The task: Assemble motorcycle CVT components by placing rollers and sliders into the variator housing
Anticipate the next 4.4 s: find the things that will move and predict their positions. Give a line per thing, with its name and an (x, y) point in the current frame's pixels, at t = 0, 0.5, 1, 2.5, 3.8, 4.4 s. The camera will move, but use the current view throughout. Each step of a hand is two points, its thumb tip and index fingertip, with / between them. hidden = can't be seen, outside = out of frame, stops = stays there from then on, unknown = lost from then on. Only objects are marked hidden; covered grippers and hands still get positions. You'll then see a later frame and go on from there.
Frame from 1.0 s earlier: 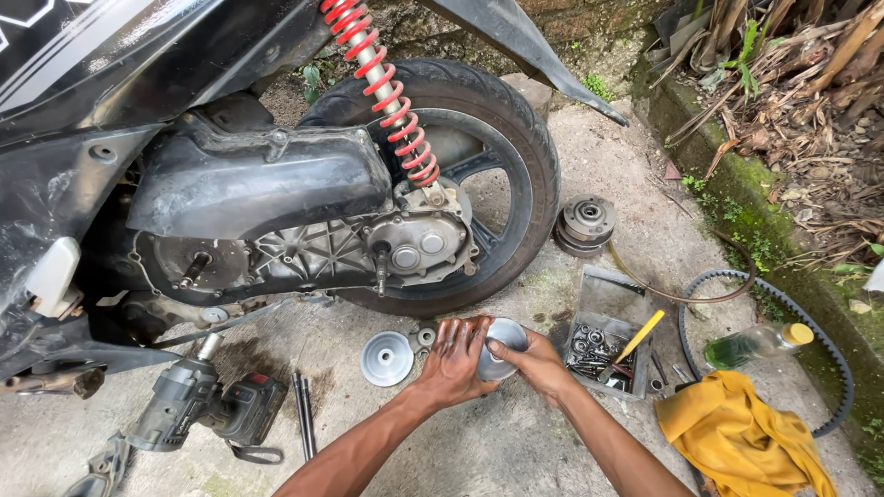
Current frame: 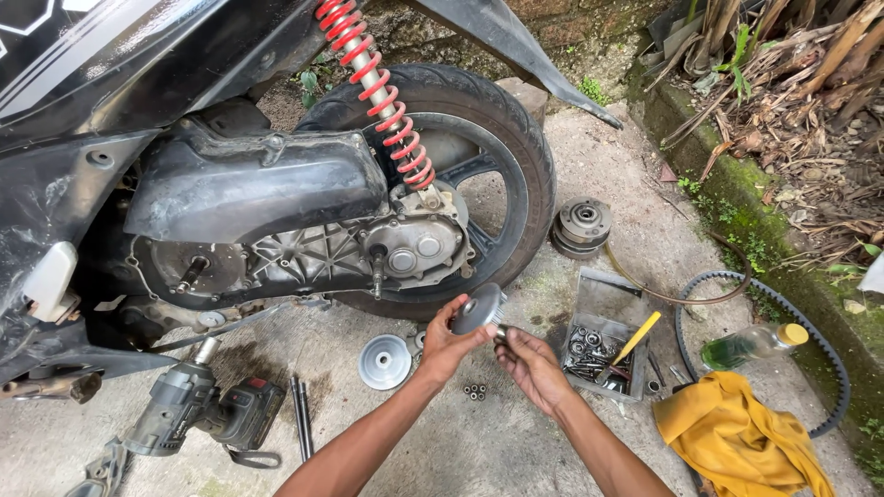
round silver variator housing: (478, 311) (475, 320) (484, 328) (371, 351) stops
steel bushing sleeve: (497, 331) (493, 327) (495, 328) (470, 344) hidden (374, 348)
left hand: (492, 338)/(472, 300) (462, 314)/(483, 320) (472, 323)/(490, 325) (398, 367)/(350, 341) (391, 371)/(361, 335) (391, 375)/(361, 336)
right hand: (512, 340)/(499, 329) (496, 347)/(498, 321) (495, 342)/(498, 324) (470, 339)/(478, 338) (384, 357)/(367, 356) (404, 379)/(384, 331)

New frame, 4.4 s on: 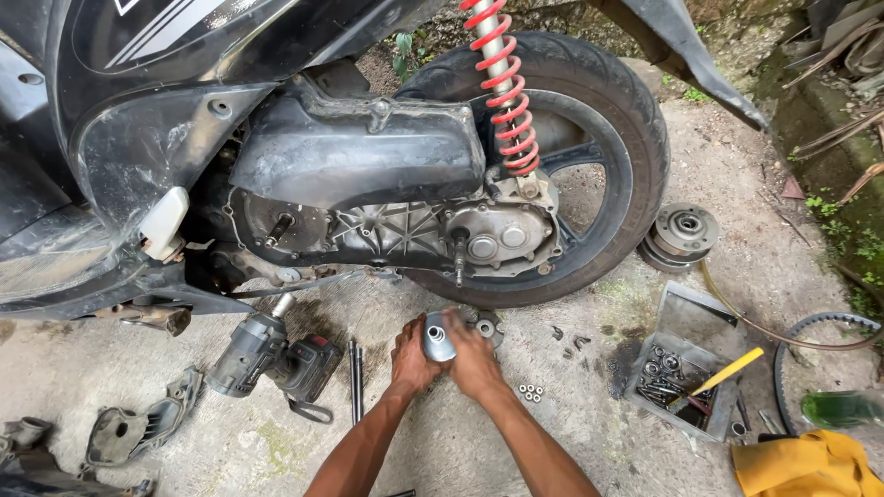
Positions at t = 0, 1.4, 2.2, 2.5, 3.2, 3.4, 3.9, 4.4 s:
round silver variator housing: (439, 337) (449, 338) (485, 346) (506, 353) (515, 348) (511, 347) (515, 353) (515, 356)
steel bushing sleeve: (437, 333) (440, 332) (470, 338) (493, 348) (496, 342) (498, 341) (502, 349) (501, 350)
left hand: (448, 363)/(424, 318) (447, 341)/(441, 327) (474, 336)/(468, 333) (500, 348)/(487, 350) (485, 333)/(478, 360) (494, 336)/(485, 359) (500, 342)/(485, 365) (504, 347)/(488, 367)
right hand: (463, 371)/(449, 318) (558, 363)/(551, 351) (507, 343)/(507, 343) (519, 354)/(514, 349) (526, 346)/(519, 348) (516, 347)/(510, 347) (524, 355)/(517, 347) (520, 356)/(514, 358)

